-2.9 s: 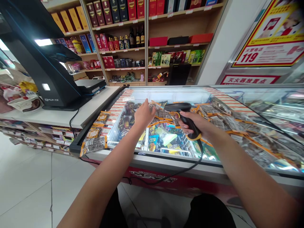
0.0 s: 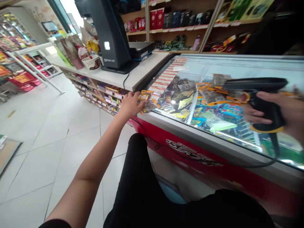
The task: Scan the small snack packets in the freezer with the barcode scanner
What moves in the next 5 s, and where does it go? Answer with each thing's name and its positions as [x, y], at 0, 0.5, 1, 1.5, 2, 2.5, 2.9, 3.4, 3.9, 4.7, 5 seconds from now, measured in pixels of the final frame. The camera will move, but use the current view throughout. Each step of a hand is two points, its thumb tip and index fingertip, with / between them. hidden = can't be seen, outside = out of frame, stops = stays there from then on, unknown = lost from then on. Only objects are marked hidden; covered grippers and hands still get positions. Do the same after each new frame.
black and yellow barcode scanner: [263, 98] [237, 92] [302, 76] outside [298, 79] outside outside outside outside [299, 81] [297, 80]
orange-edged snack packet: [149, 104] [163, 102] [207, 109] [258, 85] [227, 59] [239, 63] [246, 65] [255, 80] hidden hidden hidden
orange-edged snack packet: [145, 97] [168, 106] [196, 117] [220, 117] [220, 117] [220, 117] [220, 117] [220, 117] [240, 94] [215, 69] [215, 69]
left hand: [146, 101]/[141, 94] [161, 103]/[157, 94] [201, 112]/[202, 106] [238, 85]/[228, 86] [217, 68]/[215, 55] [226, 72]/[227, 58] [242, 71]/[236, 57] [223, 115]/[220, 110] [248, 88]/[245, 95] [208, 60]/[223, 63] [210, 58]/[222, 62]
right hand: [248, 95]/[244, 103] [230, 87]/[225, 95] [288, 70]/[274, 81] outside/[291, 77] [273, 75]/[264, 87] [294, 68]/[274, 83] outside/[294, 74] outside/[294, 75] outside [274, 79]/[261, 94] [275, 79]/[259, 95]

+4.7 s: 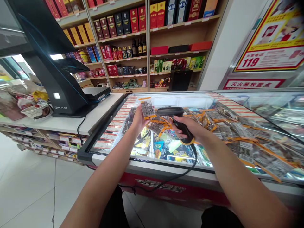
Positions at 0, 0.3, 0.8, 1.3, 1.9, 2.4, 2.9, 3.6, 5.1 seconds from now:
black and yellow barcode scanner: [177, 120] [176, 120] [186, 113] [182, 114] [165, 143] [170, 149] [170, 149] [164, 146] [122, 129]
orange-edged snack packet: [148, 108] [148, 108] [154, 105] [163, 114] hidden hidden hidden hidden hidden
left hand: [141, 104]/[151, 105] [141, 102]/[151, 104] [159, 104]/[154, 102] [164, 113]/[163, 109] [138, 117]/[141, 118] [155, 132]/[140, 106] [149, 132]/[149, 132] [183, 159]/[171, 148] [128, 136]/[118, 131]
right hand: [171, 117]/[173, 125] [171, 117]/[173, 125] [186, 110]/[181, 113] [176, 114]/[176, 114] [162, 155]/[164, 142] [182, 132]/[195, 105] [191, 130]/[196, 112] [256, 132]/[265, 120] [236, 123]/[240, 116]

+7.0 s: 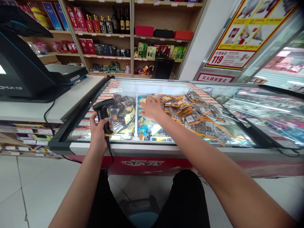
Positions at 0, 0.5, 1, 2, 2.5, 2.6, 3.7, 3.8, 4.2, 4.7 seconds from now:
black and yellow barcode scanner: [104, 114] [104, 113] [105, 114] [119, 118] [121, 121] [122, 121] [71, 117] [72, 118] [80, 117] [111, 119]
orange-edged snack packet: hidden hidden [170, 104] [158, 93] [149, 105] [149, 106] [95, 115] [85, 113] [84, 111] [83, 109]
heap of orange-edged snack packets: [191, 113] [206, 117] [202, 114] stops
left hand: [109, 119]/[98, 115] [109, 120]/[101, 117] [104, 115]/[106, 114] [114, 122]/[121, 123] [116, 123]/[123, 127] [116, 123]/[122, 128] [65, 116]/[79, 117] [66, 116]/[79, 120] [74, 117]/[86, 120] [108, 117]/[116, 122]
right hand: [140, 111]/[140, 106] [155, 112]/[155, 107] [167, 104]/[168, 98] [159, 94]/[160, 97] [152, 105]/[155, 109] [150, 106]/[151, 109] [112, 120]/[104, 116] [105, 121]/[96, 112] [148, 103]/[150, 99] unknown

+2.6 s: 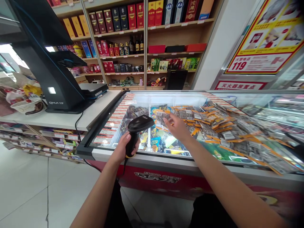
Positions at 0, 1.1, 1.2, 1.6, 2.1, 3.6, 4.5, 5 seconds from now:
black and yellow barcode scanner: [137, 132] [96, 127] [96, 128] [102, 127] [128, 129] [119, 128] [117, 127] [125, 129]
orange-edged snack packet: [162, 118] [116, 125] [109, 124] [108, 122] stops
orange-edged snack packet: hidden hidden hidden hidden hidden [149, 122] [119, 122] [119, 122]
orange-edged snack packet: hidden hidden hidden hidden hidden hidden [173, 114] [168, 106]
left hand: [131, 134]/[137, 139] [92, 126]/[101, 127] [93, 126]/[101, 129] [99, 127]/[107, 129] [125, 128]/[132, 132] [115, 129]/[125, 131] [113, 128]/[124, 127] [121, 130]/[131, 134]
right hand: [163, 118]/[164, 121] [127, 130]/[120, 126] [121, 130]/[114, 122] [161, 115]/[163, 110] unknown

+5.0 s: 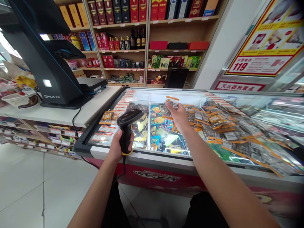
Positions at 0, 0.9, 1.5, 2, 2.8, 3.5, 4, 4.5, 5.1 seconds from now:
black and yellow barcode scanner: [127, 127] [140, 133] [133, 129] [127, 126] [131, 128] [137, 132] [139, 132] [138, 132] [135, 130]
orange-edged snack packet: [171, 104] [162, 112] [161, 111] [143, 117] hidden hidden hidden hidden hidden
orange-edged snack packet: hidden hidden hidden hidden [167, 111] [160, 111] [158, 112] [158, 113] [155, 115]
left hand: [123, 128]/[132, 132] [135, 131]/[136, 142] [129, 128]/[134, 136] [124, 125]/[131, 130] [129, 127]/[135, 133] [132, 132]/[138, 137] [133, 132]/[141, 138] [134, 131]/[140, 137] [131, 128]/[136, 135]
right hand: [165, 103]/[170, 106] [162, 105]/[164, 107] [161, 108]/[161, 110] [149, 120]/[148, 110] [167, 113]/[170, 110] [155, 112]/[162, 112] [153, 113]/[158, 112] [153, 113]/[159, 112] [151, 115]/[154, 113]

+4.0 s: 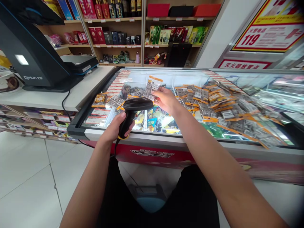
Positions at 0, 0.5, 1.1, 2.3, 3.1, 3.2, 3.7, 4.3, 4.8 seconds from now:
black and yellow barcode scanner: [133, 112] [132, 112] [128, 110] [129, 112] [135, 113] [132, 110] [121, 107] [119, 106] [123, 107]
orange-edged snack packet: [152, 87] [153, 88] [150, 93] hidden [123, 103] hidden hidden hidden hidden
orange-edged snack packet: hidden hidden hidden [166, 89] [158, 89] [158, 89] [137, 102] hidden hidden
left hand: [126, 112]/[136, 118] [127, 110]/[134, 118] [123, 108]/[131, 116] [123, 114]/[131, 117] [129, 116]/[133, 121] [126, 114]/[131, 118] [118, 109]/[125, 111] [117, 109]/[123, 110] [120, 110]/[128, 110]
right hand: [149, 92]/[155, 91] [149, 92]/[155, 91] [147, 95]/[150, 93] [161, 88]/[163, 85] [154, 89]/[155, 86] [154, 89]/[155, 87] [140, 103]/[139, 102] [136, 103]/[131, 98] [178, 120]/[183, 116]

